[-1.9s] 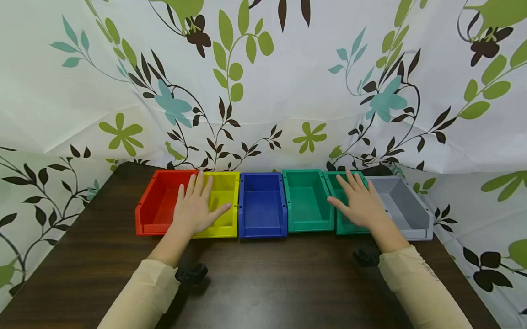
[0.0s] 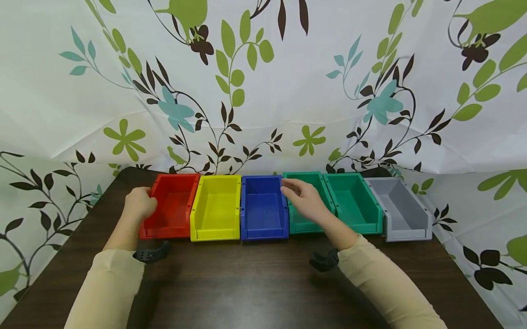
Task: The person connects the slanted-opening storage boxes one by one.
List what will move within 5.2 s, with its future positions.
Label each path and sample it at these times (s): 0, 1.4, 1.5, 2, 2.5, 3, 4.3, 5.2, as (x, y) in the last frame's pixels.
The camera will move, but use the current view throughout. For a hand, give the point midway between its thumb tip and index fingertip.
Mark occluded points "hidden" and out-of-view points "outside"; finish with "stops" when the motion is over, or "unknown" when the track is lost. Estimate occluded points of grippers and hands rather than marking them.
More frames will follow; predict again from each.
red storage bin: (170, 206) (184, 209) stops
yellow storage bin: (217, 207) (231, 209) (231, 209) (231, 209) (234, 200) (234, 200) (231, 196) (231, 195)
left hand: (144, 195) (158, 197) stops
right hand: (279, 185) (248, 193) (248, 195) (247, 198) (251, 195) (250, 194) (247, 189) (223, 178)

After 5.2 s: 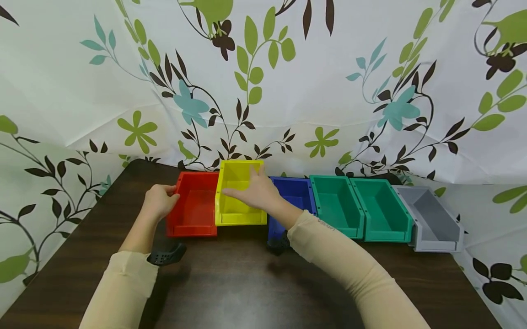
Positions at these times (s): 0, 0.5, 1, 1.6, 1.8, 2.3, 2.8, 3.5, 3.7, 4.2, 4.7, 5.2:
red storage bin: (195, 204) (195, 203) (195, 203) (194, 203) (194, 203) (195, 203) (194, 203) (192, 203) (189, 203) (189, 203) (184, 202) (184, 202)
yellow storage bin: (241, 193) (241, 193) (241, 194) hidden hidden hidden (242, 203) (239, 205) stops
left hand: (170, 192) (170, 192) (171, 192) (171, 192) (171, 192) (171, 191) (171, 192) (169, 191) (165, 190) (169, 187) (203, 189) (207, 193)
right hand: (235, 176) (214, 189) (214, 192) unknown

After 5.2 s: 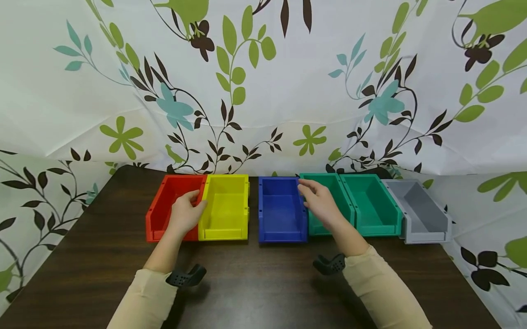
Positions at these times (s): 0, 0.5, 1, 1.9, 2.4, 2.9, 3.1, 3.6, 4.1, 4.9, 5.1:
blue storage bin: (282, 209) (272, 208) (273, 206) (272, 198) (271, 198) (268, 197) (268, 198) (269, 198) (269, 198) (268, 206) (268, 207)
right hand: (297, 183) (287, 192) (289, 190) (291, 187) (288, 184) (260, 182) (249, 186) (241, 199) (241, 200) (240, 210) (240, 210)

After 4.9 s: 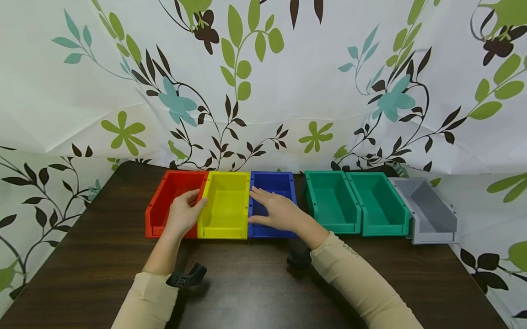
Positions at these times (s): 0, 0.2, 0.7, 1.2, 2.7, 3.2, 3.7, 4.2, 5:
red storage bin: (175, 204) (175, 204) (175, 204) (175, 204) (175, 204) (177, 205) (173, 199) (160, 201) (165, 202)
yellow storage bin: (225, 205) (225, 205) (225, 204) (225, 205) (226, 206) (225, 205) (219, 202) (207, 202) (209, 202)
blue storage bin: (273, 205) (273, 205) (272, 206) (272, 206) (272, 207) (273, 206) (266, 205) (254, 203) (257, 203)
green storage bin: (333, 202) (333, 202) (333, 202) (333, 202) (332, 204) (333, 203) (320, 200) (314, 200) (310, 194)
left hand: (197, 195) (197, 195) (196, 195) (196, 195) (204, 193) (244, 198) (239, 197) (227, 196) (230, 196)
right hand: (245, 208) (245, 209) (245, 209) (245, 210) (331, 187) (338, 186) (328, 187) (334, 192) (332, 190)

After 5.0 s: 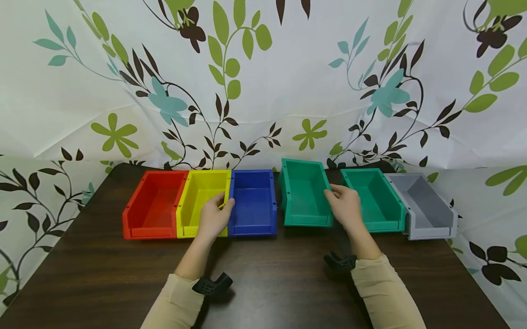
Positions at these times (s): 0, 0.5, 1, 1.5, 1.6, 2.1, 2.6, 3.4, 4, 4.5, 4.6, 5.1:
right hand: (328, 188) (330, 185) (330, 185) (328, 184) (327, 184) (316, 184) (314, 185) (278, 182) (278, 183) (278, 185) (278, 186) (277, 193)

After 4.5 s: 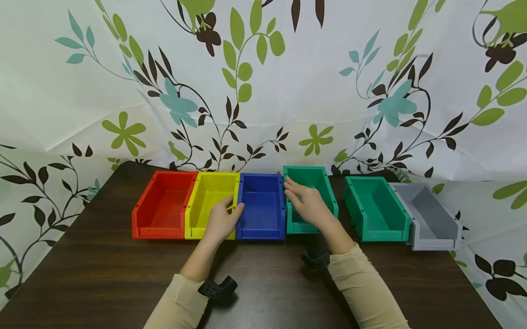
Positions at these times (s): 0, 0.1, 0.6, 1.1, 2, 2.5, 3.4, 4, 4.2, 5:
red storage bin: (165, 205) (165, 205) (165, 205) (162, 204) (125, 204) (112, 208) stops
yellow storage bin: (212, 206) (212, 206) (212, 204) (210, 205) (174, 205) (161, 209) stops
blue storage bin: (261, 207) (261, 206) (261, 205) (257, 206) (223, 206) (211, 209) stops
green storage bin: (310, 199) (309, 200) (307, 206) (304, 207) (270, 207) (259, 210) stops
green storage bin: (377, 208) (377, 208) (377, 208) (377, 208) (375, 207) (355, 204) (316, 200) (315, 200) stops
gray storage bin: (425, 216) (425, 216) (425, 216) (425, 216) (428, 215) (404, 210) (385, 209) stops
left hand: (236, 200) (236, 200) (237, 200) (232, 199) (191, 197) (181, 196) (234, 198) stops
right hand: (283, 188) (284, 189) (282, 196) (293, 193) (390, 193) (362, 194) (330, 192) (337, 198) stops

